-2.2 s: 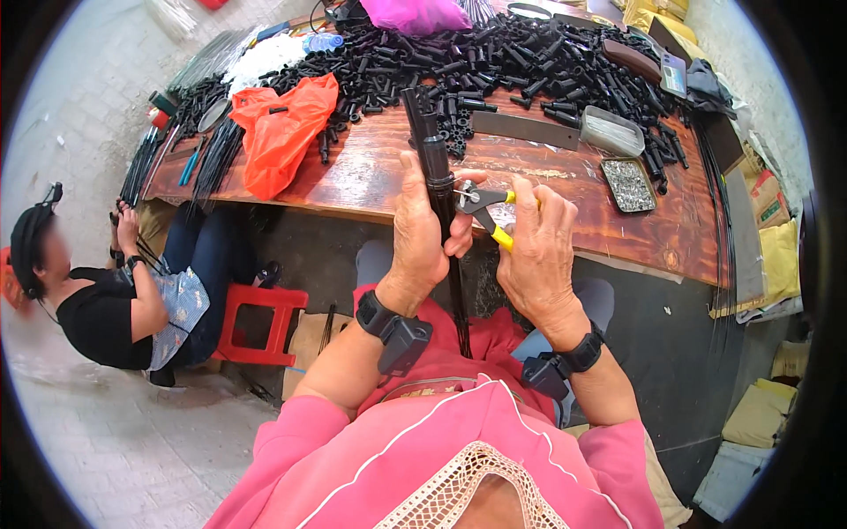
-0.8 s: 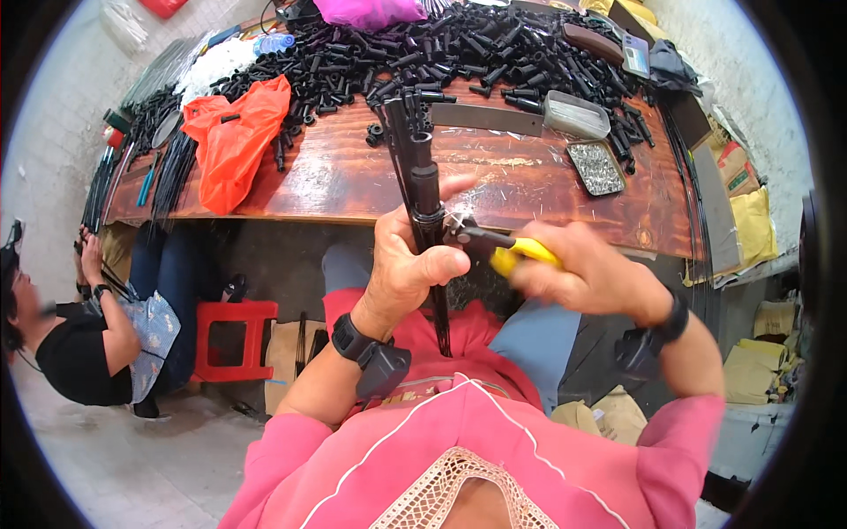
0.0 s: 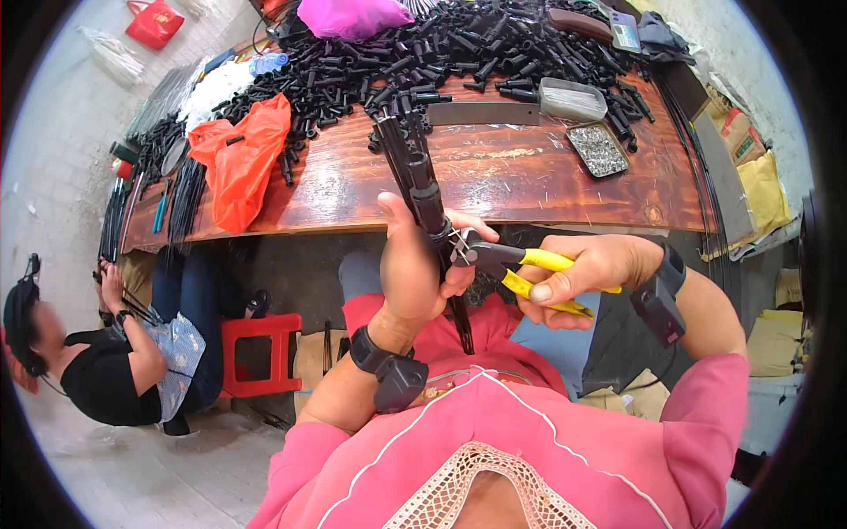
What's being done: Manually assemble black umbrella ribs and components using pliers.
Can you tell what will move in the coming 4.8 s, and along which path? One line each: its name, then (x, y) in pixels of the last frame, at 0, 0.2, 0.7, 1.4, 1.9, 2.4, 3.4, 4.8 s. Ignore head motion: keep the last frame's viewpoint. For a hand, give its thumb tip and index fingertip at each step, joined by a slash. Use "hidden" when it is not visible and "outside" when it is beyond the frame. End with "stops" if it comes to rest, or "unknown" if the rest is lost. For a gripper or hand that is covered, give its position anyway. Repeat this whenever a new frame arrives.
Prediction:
black umbrella rib bundle: (435, 231) (436, 233) (449, 229) (410, 216) (410, 226) (407, 228) (403, 218) (413, 231)
yellow-handled pliers: (516, 267) (517, 259) (523, 238) (487, 205) (482, 200) (469, 216) (463, 198) (498, 238)
left hand: (374, 193)/(489, 237) (374, 194)/(487, 235) (390, 190)/(492, 222) (356, 197)/(439, 164) (353, 214)/(448, 179) (359, 213)/(447, 189) (366, 186)/(433, 175) (434, 231)/(424, 170)
right hand: (536, 304)/(544, 324) (536, 305)/(551, 310) (563, 272)/(586, 244) (536, 221)/(517, 181) (531, 190)/(508, 144) (492, 214)/(486, 183) (518, 208)/(499, 143) (546, 305)/(501, 274)

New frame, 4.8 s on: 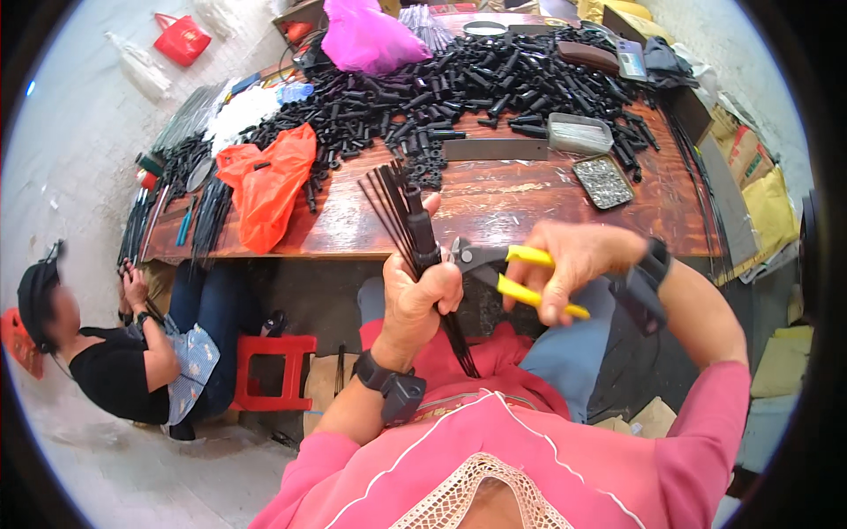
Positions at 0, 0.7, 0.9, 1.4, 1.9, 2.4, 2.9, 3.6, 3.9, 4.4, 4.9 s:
black umbrella rib bundle: (427, 261) (439, 267) (436, 266) (448, 267) (467, 276) (438, 248) (439, 243) (434, 235) (427, 230) (436, 241) (438, 226)
yellow-handled pliers: (506, 268) (517, 290) (517, 257) (524, 262) (546, 296) (502, 253) (502, 240) (610, 150) (595, 153) (582, 165) (592, 159)
left hand: (445, 261)/(439, 204) (476, 281)/(480, 251) (475, 278)/(476, 234) (491, 278)/(488, 239) (502, 300)/(510, 252) (387, 219)/(481, 228) (389, 211)/(478, 219) (387, 202)/(466, 202) (384, 196)/(461, 202) (394, 208)/(466, 220) (402, 203)/(470, 218)
right hand: (548, 330)/(509, 302) (543, 350)/(527, 324) (564, 267)/(557, 219) (559, 281)/(549, 236) (596, 350)/(578, 354) (541, 279)/(526, 212) (549, 246)/(531, 196) (622, 185)/(621, 171) (614, 180)/(613, 168) (602, 181)/(604, 177) (607, 182)/(607, 170)

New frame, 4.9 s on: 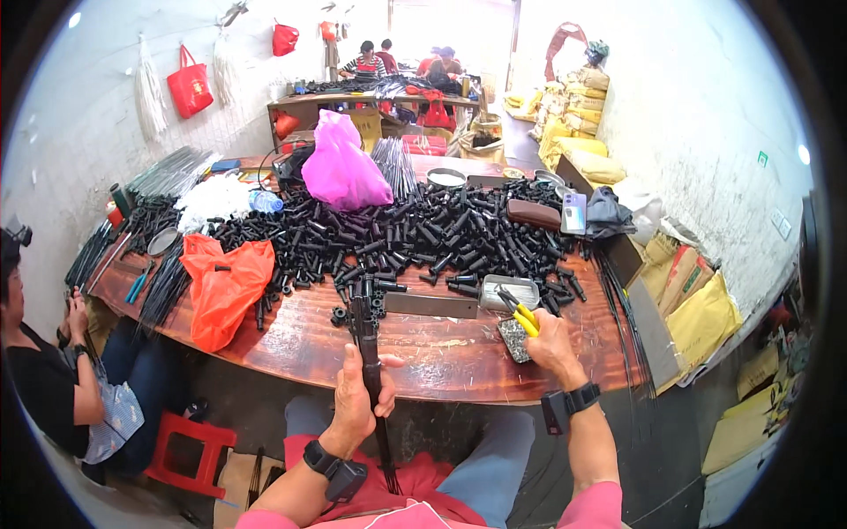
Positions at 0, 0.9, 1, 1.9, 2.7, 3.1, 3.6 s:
black umbrella rib bundle: (371, 370) (390, 389) (386, 391) (372, 390) (375, 383) (379, 393) (380, 390)
yellow-handled pliers: (520, 313) (489, 348) (480, 347) (410, 368) (454, 343) (459, 358) (459, 357)
left hand: (342, 346)/(399, 365) (400, 376)/(418, 364) (385, 372)/(416, 364) (395, 391)/(401, 369) (344, 350)/(400, 343) (347, 359)/(402, 353) (349, 359)/(403, 355)
right hand: (532, 334)/(533, 323) (448, 388)/(448, 365) (440, 390)/(438, 368) (410, 399)/(406, 373) (406, 372)/(412, 354) (403, 380)/(411, 358) (402, 379)/(410, 356)

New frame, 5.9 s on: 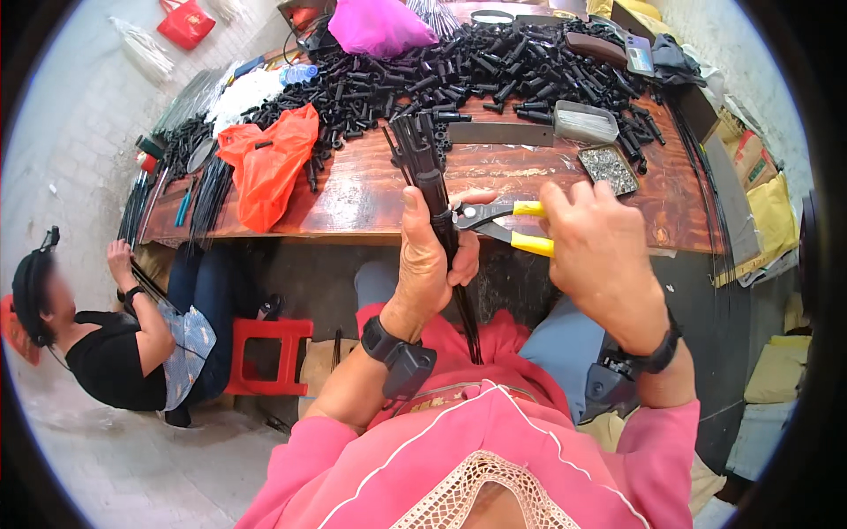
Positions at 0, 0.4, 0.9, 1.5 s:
black umbrella rib bundle: (443, 225) (428, 223) (438, 226) (417, 212)
yellow-handled pliers: (510, 224) (513, 220) (504, 216) (554, 174)
left hand: (398, 184)/(493, 195) (371, 179)/(478, 183) (386, 184)/(486, 192) (358, 181)/(454, 162)
right hand: (566, 232)/(553, 192) (547, 241)/(550, 217) (552, 217)/(559, 206) (554, 192)/(583, 176)

